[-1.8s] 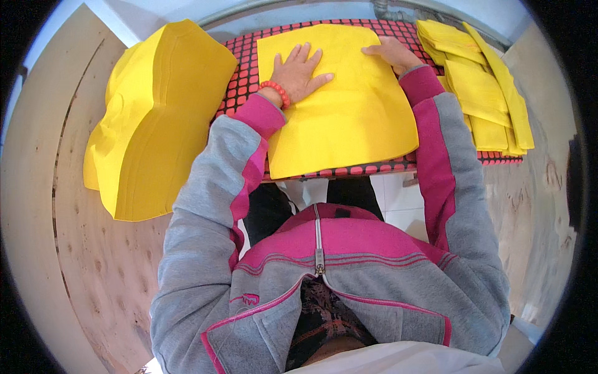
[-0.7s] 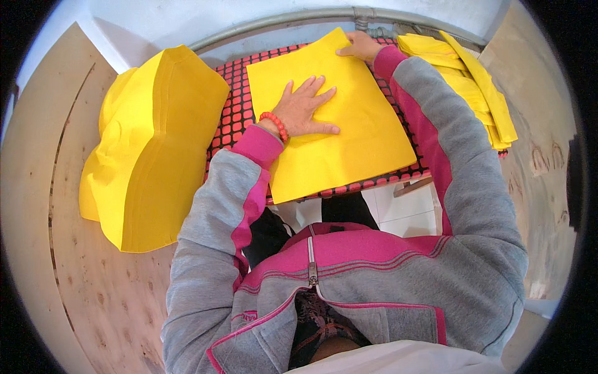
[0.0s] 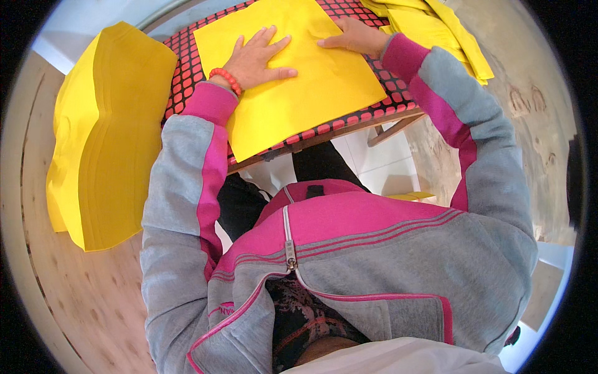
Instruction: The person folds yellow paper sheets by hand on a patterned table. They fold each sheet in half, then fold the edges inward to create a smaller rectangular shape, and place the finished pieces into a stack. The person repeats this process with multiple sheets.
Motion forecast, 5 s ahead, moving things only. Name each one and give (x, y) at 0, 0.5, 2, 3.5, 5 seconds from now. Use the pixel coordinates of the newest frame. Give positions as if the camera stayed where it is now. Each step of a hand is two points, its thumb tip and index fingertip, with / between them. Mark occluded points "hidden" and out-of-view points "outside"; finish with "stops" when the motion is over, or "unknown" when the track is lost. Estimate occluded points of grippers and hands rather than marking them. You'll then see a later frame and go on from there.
yellow paper sheet: (292, 73) (291, 68) (299, 66) (307, 58) (307, 54)
left hand: (290, 73)/(289, 37) (302, 76)/(287, 42) (277, 86)/(277, 55) (291, 89)/(285, 54) (271, 74)/(289, 58)
right hand: (317, 42)/(317, 41) (328, 47)/(329, 43) (311, 17)/(313, 10) (346, 25)/(353, 34) (348, 15)/(351, 28)

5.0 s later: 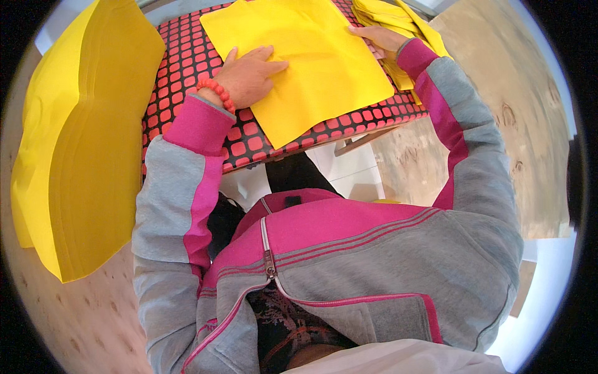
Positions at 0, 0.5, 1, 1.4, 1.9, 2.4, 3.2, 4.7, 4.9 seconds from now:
left hand: (264, 78)/(284, 64) (280, 88)/(284, 60) (279, 92)/(279, 58) (278, 90)/(273, 51) (274, 87)/(269, 55) (287, 87)/(286, 55) (293, 94)/(281, 63) (282, 90)/(272, 63) (283, 89)/(273, 64)
right hand: (346, 28)/(345, 42) (347, 57)/(344, 49) (319, 12)/(314, 21) (311, 17)/(312, 11) (324, 10)/(319, 18) (336, 34)/(334, 37) (320, 12)/(322, 21) (359, 42)/(357, 48) (368, 60)/(365, 58)

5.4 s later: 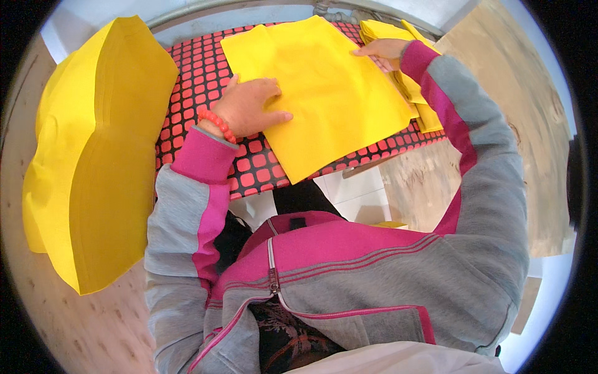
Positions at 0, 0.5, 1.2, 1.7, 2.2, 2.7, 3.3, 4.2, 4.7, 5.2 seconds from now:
yellow paper sheet: (318, 89) (318, 94) (286, 72) (281, 91) (304, 104) (291, 99) (289, 96) (289, 93) (282, 94) (280, 96)
left hand: (287, 117)/(275, 94) (289, 118)/(278, 93) (275, 107)/(255, 75) (292, 127)/(289, 128) (280, 142)/(278, 144) (239, 162)/(244, 143) (200, 133)/(201, 119) (194, 124)/(190, 125) (194, 125)/(183, 102) (192, 122)/(183, 98)
right hand: (353, 54)/(351, 63) (340, 50)/(338, 38) (339, 61)/(337, 59) (332, 104)/(327, 98) (332, 186)/(335, 159) (363, 131)/(353, 117) (370, 106)/(370, 101) (369, 92)/(372, 88) (364, 87)/(368, 75) (366, 88)/(371, 75)

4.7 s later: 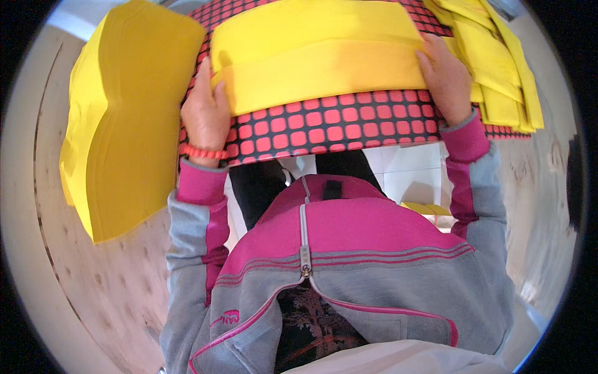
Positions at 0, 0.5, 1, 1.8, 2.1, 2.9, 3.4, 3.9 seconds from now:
left hand: (219, 83)/(207, 61) (218, 80)/(208, 58) (218, 86)/(211, 64) (362, 121)/(359, 70) (360, 122)/(358, 69) (359, 120)/(356, 71) (357, 113)/(346, 65) (282, 138)/(240, 98)
right hand: (420, 52)/(425, 38) (422, 53)/(429, 39) (421, 49)/(428, 38) (426, 50)/(432, 39) (417, 72)/(423, 49) (411, 112)/(432, 77) (362, 116)/(366, 77) (362, 120)/(366, 79)

